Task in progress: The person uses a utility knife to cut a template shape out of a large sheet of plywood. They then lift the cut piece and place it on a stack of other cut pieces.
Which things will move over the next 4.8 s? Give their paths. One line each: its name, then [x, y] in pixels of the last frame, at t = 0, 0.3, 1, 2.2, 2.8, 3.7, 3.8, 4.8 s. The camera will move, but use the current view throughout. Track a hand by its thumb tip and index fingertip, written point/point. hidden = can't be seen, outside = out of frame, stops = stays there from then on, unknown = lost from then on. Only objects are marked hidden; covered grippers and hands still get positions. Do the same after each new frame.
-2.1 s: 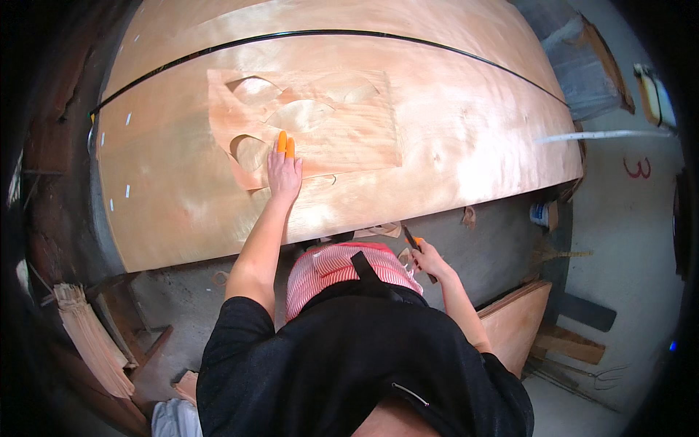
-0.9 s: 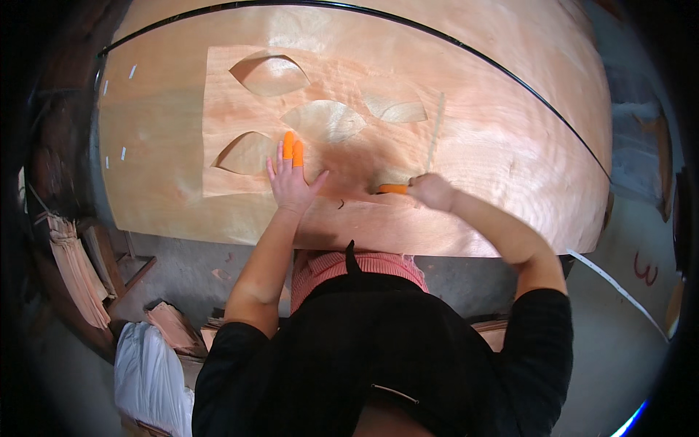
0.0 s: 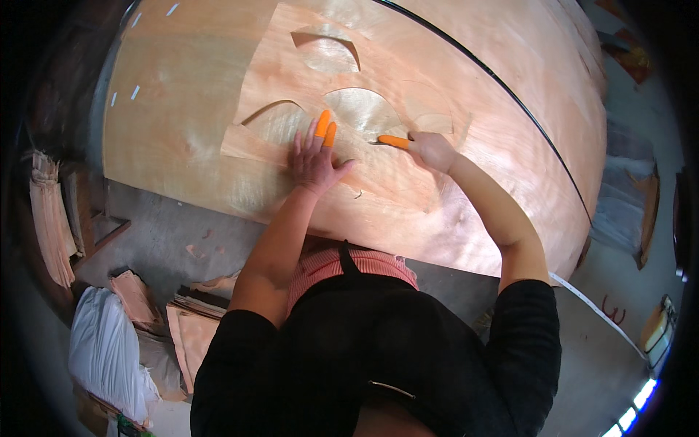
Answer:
black utility knife: [389, 142] [413, 173] [434, 214] [427, 239] [374, 295] [584, 294] [588, 291] [471, 243]
small veneer sheet with leaf-shaped cutouts: [347, 118] [347, 118] [347, 118] [358, 107] [287, 166] [362, 206] stops
white paper tape strip: [598, 310] [598, 310] [598, 310] [598, 310] [598, 310] [587, 318] [588, 316] [463, 284]
left hand: [350, 162]/[332, 125] [351, 158]/[334, 123] [347, 159]/[333, 123] [344, 145]/[322, 114] [245, 230]/[240, 217] [352, 290]/[355, 281] [351, 290]/[356, 282] [348, 257]/[344, 244]
right hand: [413, 150]/[407, 146] [421, 194]/[424, 187] [431, 219]/[434, 215] [399, 253]/[419, 230] [377, 303]/[376, 292] [579, 288]/[583, 283] [584, 286]/[588, 281] [460, 241]/[454, 244]

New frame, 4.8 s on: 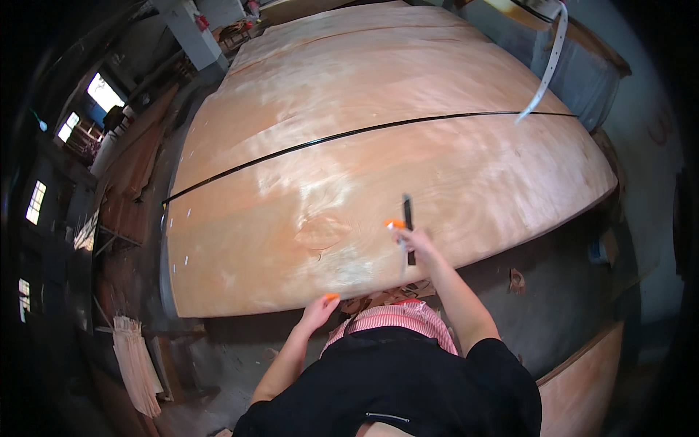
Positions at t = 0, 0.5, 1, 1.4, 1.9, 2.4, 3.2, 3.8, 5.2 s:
black utility knife: [408, 227] [350, 249] [358, 268] [376, 234] [371, 235] [387, 240] [315, 234] [314, 235] [337, 217]
white paper tape strip: [402, 249] [350, 276] [341, 271] [356, 230] [354, 231] [373, 242] [303, 241] [302, 240] [324, 220]
left hand: [337, 302]/[335, 298] [343, 260]/[347, 263] [334, 264]/[331, 256] [354, 257]/[348, 235] [356, 259]/[349, 236] [359, 262]/[358, 238] [311, 261]/[303, 249] [313, 261]/[299, 242] [324, 236]/[325, 226]
right hand: [396, 232]/[396, 239] [348, 265]/[348, 261] [354, 279]/[358, 282] [368, 243]/[367, 247] [364, 244]/[365, 249] [389, 250]/[394, 251] [315, 245]/[317, 248] [315, 247]/[318, 249] [333, 229]/[337, 222]

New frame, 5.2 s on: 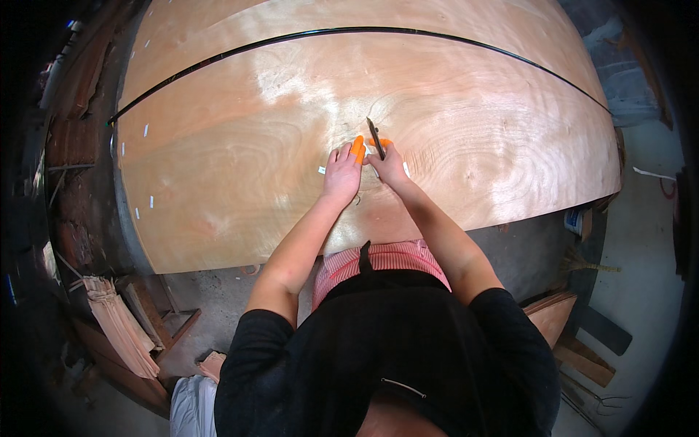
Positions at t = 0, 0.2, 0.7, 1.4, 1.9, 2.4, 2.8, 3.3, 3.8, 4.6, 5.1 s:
black utility knife: [376, 139] [370, 143] [387, 178] [433, 199] [452, 191] [374, 218] [346, 257] [231, 270] [146, 227] [131, 204] [121, 161]
large veneer sheet with leaf-shaped patch: [360, 115] [360, 115] [360, 115] [360, 115] [360, 115] [360, 115] [360, 115] [360, 115] [360, 115] [360, 115] [143, 144]
long black rod with green end: [349, 29] [349, 29] [349, 29] [349, 29] [349, 29] [349, 29] [349, 29] [349, 29] [349, 29] [111, 109] [145, 147]
white paper tape strip: [369, 150] [372, 154] [382, 199] [377, 195] [377, 195] [377, 195] [377, 195] hidden hidden hidden hidden
left hand: [358, 166]/[360, 150] [358, 166]/[359, 153] [376, 214]/[376, 190] [317, 205]/[298, 182] [297, 238]/[270, 218] [289, 289]/[271, 278] [270, 335]/[261, 332] [245, 342]/[242, 337] [180, 313]/[180, 310] [105, 155]/[101, 144] [112, 223]/[115, 223]
right hand: [371, 156]/[374, 145] [385, 155]/[389, 144] [387, 193]/[388, 189] [429, 207]/[429, 206] [448, 198]/[452, 189] [376, 225]/[374, 220] [350, 260]/[347, 256] [234, 274]/[232, 270] [150, 223]/[141, 219] [133, 209]/[129, 194] [122, 166]/[125, 159]

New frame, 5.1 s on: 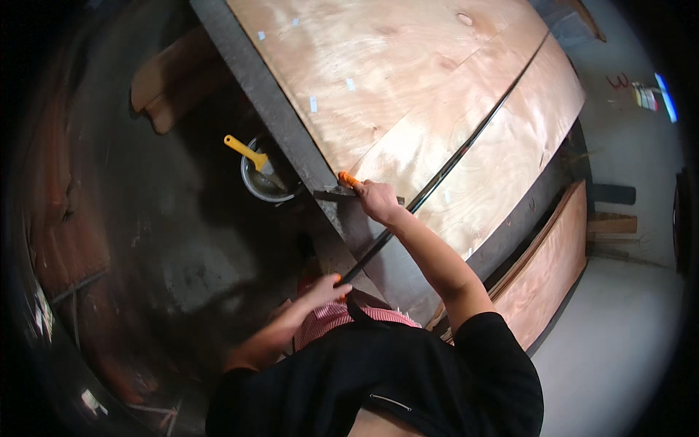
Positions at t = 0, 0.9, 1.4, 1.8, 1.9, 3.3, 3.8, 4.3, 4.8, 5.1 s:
black utility knife: [344, 192] [492, 293] [435, 290] [434, 268] [440, 275] [493, 399] [502, 394] [493, 393] [493, 399] [498, 386]
large veneer sheet with leaf-shaped patch: [486, 158] [502, 193] [512, 193] [523, 185] [524, 191] [538, 305] [537, 303] [536, 303] [541, 301] [538, 297]
long black rod with green end: [453, 162] [385, 265] [387, 263] [408, 296] [410, 302] [475, 408] [483, 403] [476, 400] [474, 407] [484, 393]
left hand: [349, 287]/[343, 287] [378, 283]/[372, 288] [387, 275]/[379, 276] [394, 317]/[393, 300] [388, 314]/[387, 301] [444, 301]/[432, 307] [448, 291]/[445, 298] [444, 284]/[445, 287] [446, 293]/[447, 296] [454, 290]/[454, 291]
right hand: [361, 198]/[356, 187] [485, 296]/[484, 291] [431, 297]/[429, 289] [423, 278]/[424, 272] [428, 280]/[428, 275] [488, 395]/[488, 395] [496, 390]/[496, 390] [490, 388]/[488, 389] [488, 394]/[487, 393] [494, 382]/[492, 385]

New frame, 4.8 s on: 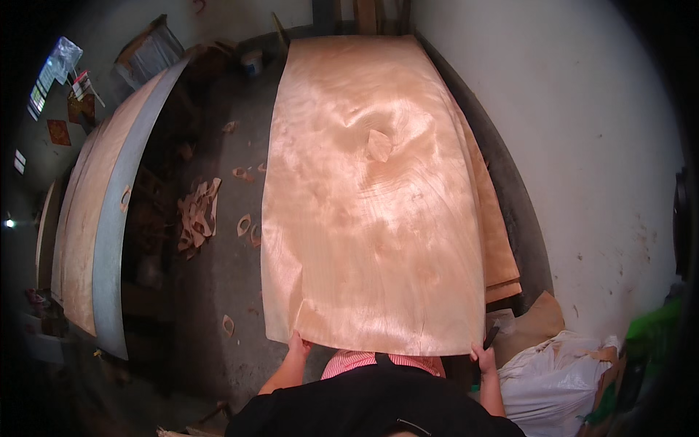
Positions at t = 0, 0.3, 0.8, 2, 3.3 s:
black utility knife: [490, 336] [485, 306] [485, 280] [468, 287] [485, 340]
large veneer sheet with leaf-shaped patch: [371, 191] [375, 189] [362, 208] [364, 238] [375, 203]
long black rod with green end: [477, 378] [477, 338] [483, 311] [469, 310] [468, 235]
left hand: [294, 327]/[302, 325] [301, 313]/[308, 311] [326, 305]/[332, 306] [326, 321]/[328, 325] [379, 315]/[366, 310]
right hand: [473, 344]/[474, 343] [473, 312]/[475, 319] [476, 283]/[480, 281] [464, 292]/[472, 288] [481, 342]/[485, 345]

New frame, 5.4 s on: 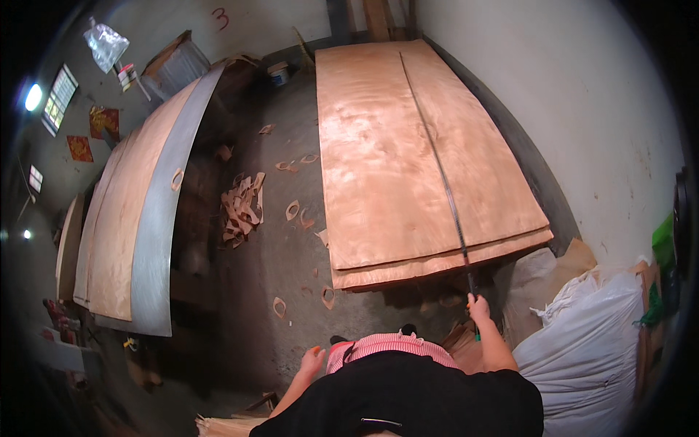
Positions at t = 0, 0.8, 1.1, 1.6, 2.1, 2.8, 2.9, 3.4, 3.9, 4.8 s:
black utility knife: [473, 291] [317, 242] [244, 228] [202, 217] [178, 215] [151, 229] [149, 229] [154, 225] [149, 264] [211, 190]
long black rod with green end: [448, 191] [221, 169] [177, 188] [148, 187] [123, 202] [105, 221] [104, 221] [111, 210] [127, 224] [125, 198]
large veneer sheet with oval knot hole: [126, 208] [126, 208] [126, 208] [126, 208] [126, 208] [136, 236] [138, 238] [157, 240] [148, 241] [148, 241]
left hand: [324, 351]/[317, 348] [259, 358]/[260, 361] [227, 343]/[228, 346] [178, 321]/[181, 323] [137, 314]/[131, 318] [114, 310]/[118, 311] [118, 310]/[122, 309] [166, 302]/[175, 305] [145, 286]/[151, 289] [177, 202]/[175, 201]
right hand: [470, 294]/[472, 301] [310, 251]/[315, 258] [242, 232]/[246, 243] [200, 222]/[204, 231] [177, 218]/[181, 227] [150, 231]/[154, 241] [148, 230]/[152, 240] [153, 228]/[156, 237] [148, 265]/[150, 263] [209, 192]/[214, 188]

